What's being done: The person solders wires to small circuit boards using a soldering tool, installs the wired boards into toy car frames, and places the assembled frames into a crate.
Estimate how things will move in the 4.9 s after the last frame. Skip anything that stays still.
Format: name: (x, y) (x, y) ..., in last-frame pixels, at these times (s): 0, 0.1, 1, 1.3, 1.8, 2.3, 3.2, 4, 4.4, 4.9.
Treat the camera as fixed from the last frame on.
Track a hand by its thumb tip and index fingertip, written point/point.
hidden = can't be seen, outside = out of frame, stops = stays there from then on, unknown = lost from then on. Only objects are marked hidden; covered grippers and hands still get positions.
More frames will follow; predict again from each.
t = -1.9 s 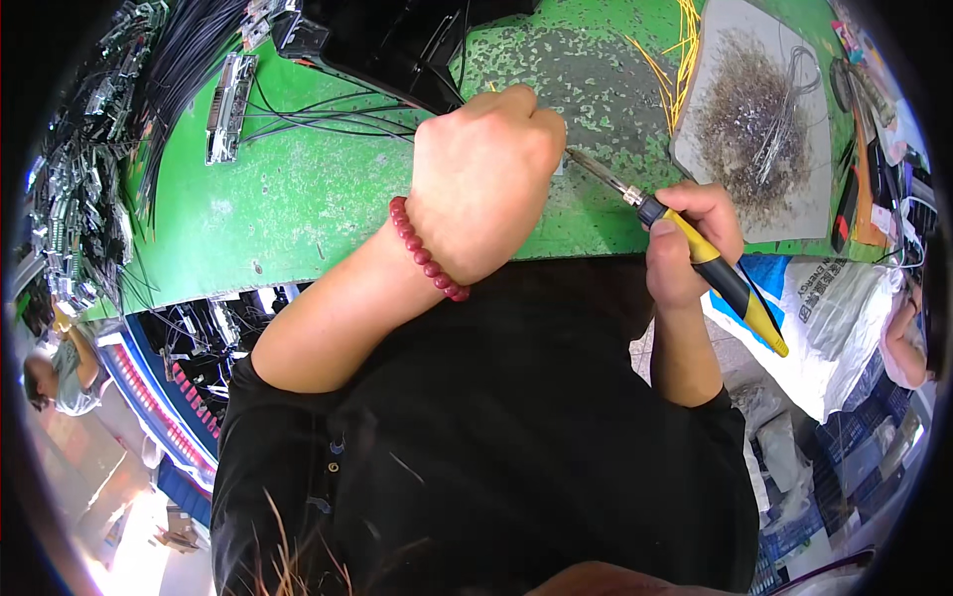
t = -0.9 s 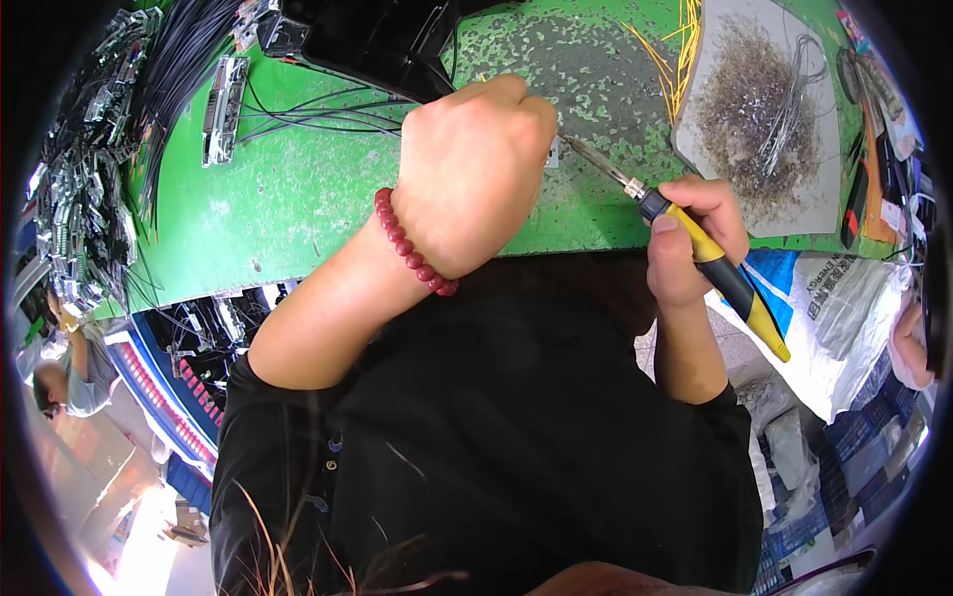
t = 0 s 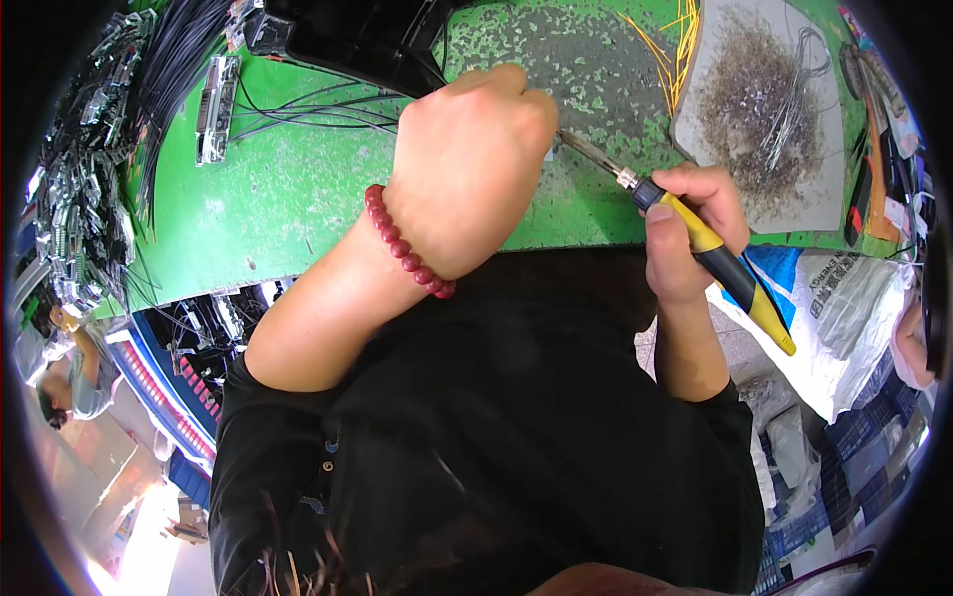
yellow and black soldering iron: (697, 238) (697, 240) (698, 235) (694, 238) (692, 251) (688, 245) (696, 247) (694, 246) (693, 243) (593, 194)
right hand: (647, 204)/(659, 180) (647, 204)/(659, 180) (644, 201)/(657, 176) (647, 200)/(664, 175) (646, 216)/(656, 194) (638, 211)/(650, 191) (648, 208)/(657, 193) (641, 207)/(652, 191) (643, 204)/(653, 189) (559, 168)/(553, 116)

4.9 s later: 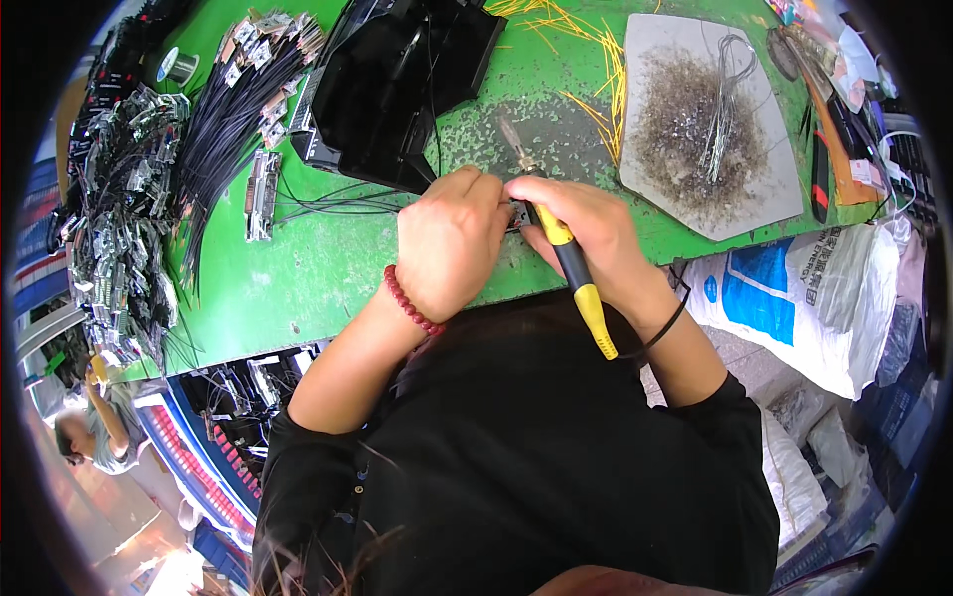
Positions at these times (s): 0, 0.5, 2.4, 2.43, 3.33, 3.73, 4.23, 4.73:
yellow and black soldering iron: (560, 241) (593, 246) (650, 272) (653, 272) (653, 271) (627, 256) (580, 234) (576, 258)
small circuit board with wires: (515, 215) (521, 213) (521, 217) (522, 217) (517, 214) (517, 214) (522, 215) (531, 199)
right hand: (533, 227)/(518, 188) (545, 220)/(543, 187) (600, 248)/(612, 235) (603, 249)/(614, 236) (609, 246)/(620, 231) (574, 228)/(588, 182) (545, 209)/(539, 180) (550, 232)/(544, 216)

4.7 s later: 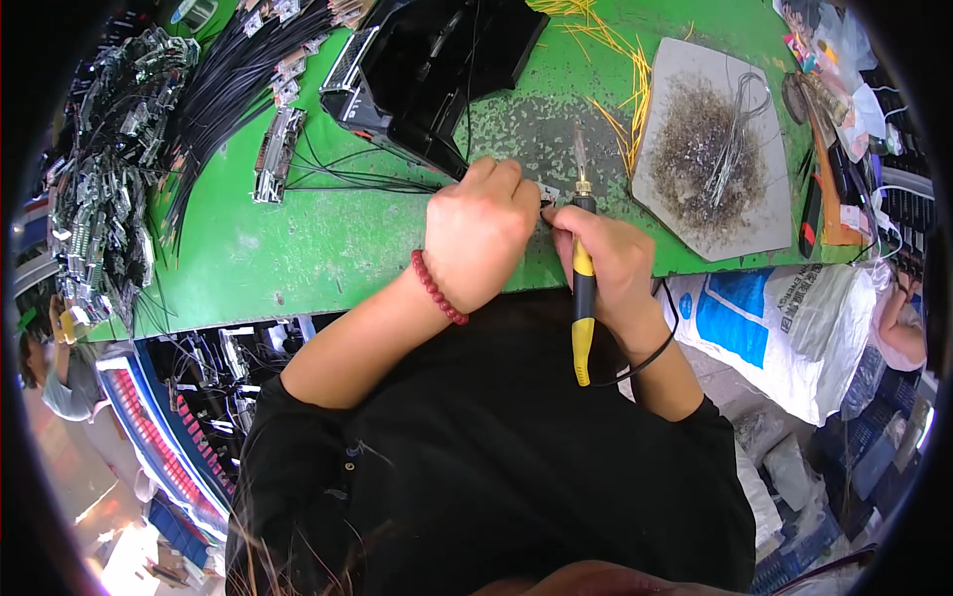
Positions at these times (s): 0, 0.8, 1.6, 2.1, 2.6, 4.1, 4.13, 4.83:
yellow and black soldering iron: (582, 261) (582, 254) (580, 251) (594, 257) (619, 253) (636, 247) (636, 247) (626, 260)
left hand: (520, 209)/(521, 203) (486, 148)/(476, 141) (503, 73)/(513, 51) (515, 188)/(544, 174) (521, 201)/(548, 170) (539, 234)/(548, 227) stops
right hand: (559, 232)/(558, 216) (560, 227)/(562, 215) (560, 224)/(562, 212) (558, 224)/(569, 206) (559, 224)/(583, 191) (569, 241)/(604, 189) (569, 242)/(604, 190) (564, 242)/(611, 199)

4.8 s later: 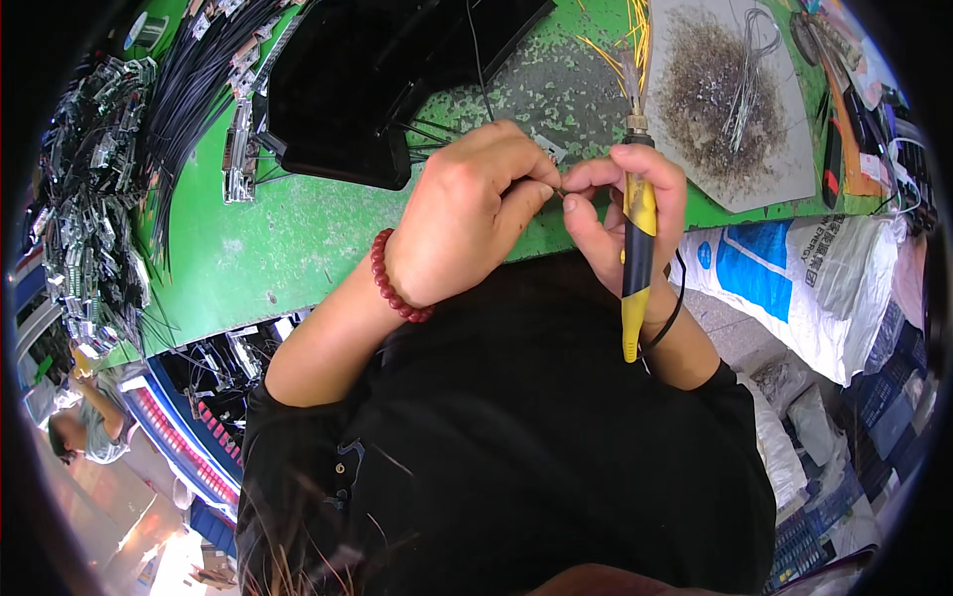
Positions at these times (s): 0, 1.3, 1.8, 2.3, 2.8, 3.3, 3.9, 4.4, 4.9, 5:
yellow and black soldering iron: (639, 216) (687, 252) (678, 255) (682, 258) (678, 256) (681, 257) (680, 257) (609, 201) (622, 193) (641, 162)
black toy car frame: (375, 74) (375, 74) (375, 74) (375, 74) (375, 74) (375, 74) (375, 74) (375, 74) (351, 0) (353, 0)
small circuit board with wires: (548, 149) (548, 149) (548, 149) (548, 149) (548, 149) (548, 149) (548, 149) (538, 157) (495, 150) (507, 121)
chrome toy car part with black wires: (240, 155) (240, 155) (240, 155) (240, 155) (240, 155) (240, 155) (240, 155) (240, 155) (220, 164) (219, 165)
left hand: (539, 189)/(543, 180) (520, 172)/(523, 164) (522, 171)/(524, 163) (524, 167)/(524, 162) (525, 168)/(525, 163) (524, 169)/(524, 163) (524, 166)/(524, 163) (523, 152)/(522, 147) (467, 161)/(473, 98) (448, 161)/(464, 100)
right hand: (565, 199)/(615, 147) (654, 232)/(655, 201) (631, 240)/(646, 212) (643, 245)/(656, 221) (635, 243)/(650, 215) (641, 248)/(653, 216) (638, 237)/(650, 215) (570, 181)/(552, 154) (514, 154)/(541, 98) (530, 120)/(568, 58)

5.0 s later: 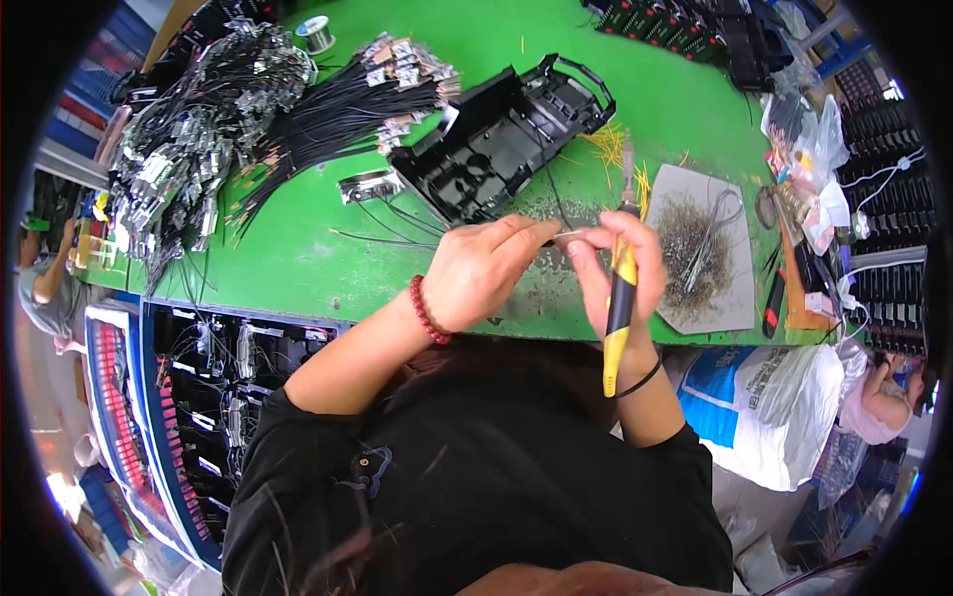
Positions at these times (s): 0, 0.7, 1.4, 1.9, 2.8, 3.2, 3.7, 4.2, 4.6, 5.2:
yellow and black soldering iron: (624, 271) (685, 337) (656, 309) (597, 306) (593, 323) (593, 318) (589, 318) (590, 335) (595, 324) (584, 329)
black toy car frame: (502, 140) (543, 193) (490, 180) (165, 434) (183, 393) (183, 390) (178, 395) (206, 372) (195, 383) hidden
small circuit board with wires: (569, 238) (671, 272) hidden hidden hidden hidden hidden hidden hidden hidden
chrome toy car part with black wires: (371, 186) (569, 106) (489, 64) (201, 393) (230, 394) (234, 389) (222, 396) (237, 373) (225, 384) hidden
left hand: (525, 254)/(551, 223) (564, 162)/(574, 158) (423, 161)/(418, 159) (153, 408)/(154, 402) (179, 406)/(177, 420) (190, 412)/(200, 425) (179, 415)/(189, 429) (206, 418)/(206, 420) (191, 400)/(179, 418) (162, 334)/(151, 328)
right hand: (575, 244)/(603, 216) (677, 276)/(709, 266) (626, 245)/(643, 217) (551, 257)/(560, 229) (551, 273)/(560, 246) (550, 276)/(558, 247) (550, 278)/(559, 251) (546, 282)/(553, 257) (556, 279)/(564, 254) (551, 297)/(557, 275)

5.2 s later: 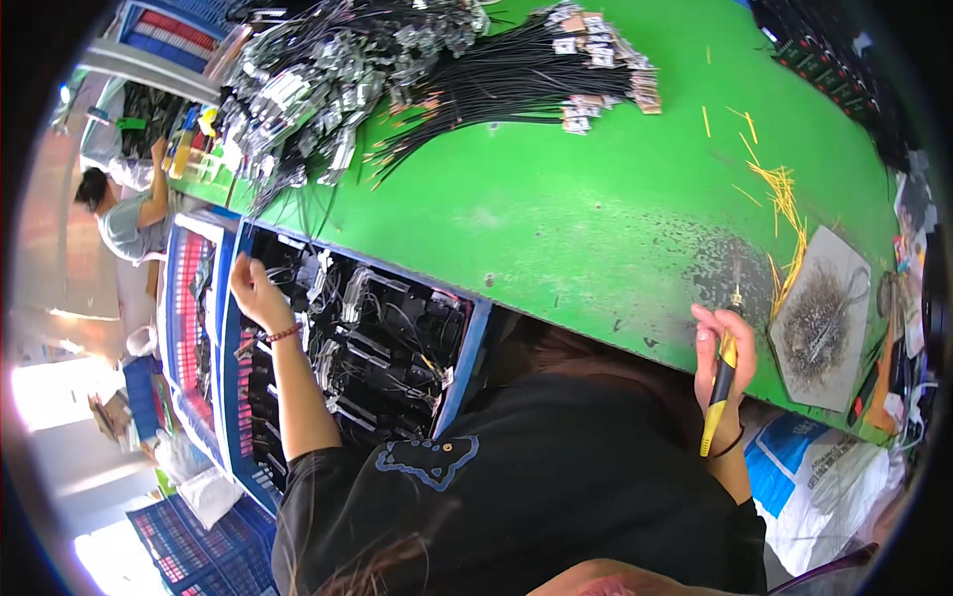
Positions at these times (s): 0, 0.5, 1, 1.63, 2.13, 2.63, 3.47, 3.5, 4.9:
yellow and black soldering iron: (724, 372) (730, 362) (729, 356) (724, 359) (743, 355) (716, 349) (814, 447) (814, 450) (750, 388)
small circuit board with black wire: hidden hidden hidden (584, 111) (707, 307) (691, 312) (703, 307) stops
left hand: (260, 262)/(248, 254) (554, 123)/(550, 117) (557, 112)/(550, 107) (586, 106)/(577, 103) (687, 320)/(697, 316) (611, 273)/(621, 263) (725, 232)/(727, 227) (719, 256)/(725, 251) (677, 301)/(679, 301)
right hand: (702, 330)/(715, 310) (706, 321)/(718, 305) (707, 321)/(720, 302) (704, 318)/(715, 300) (713, 326)/(733, 296) (697, 325)/(714, 297) (816, 425)/(822, 413) (815, 426)/(821, 416) (729, 366)/(738, 355)

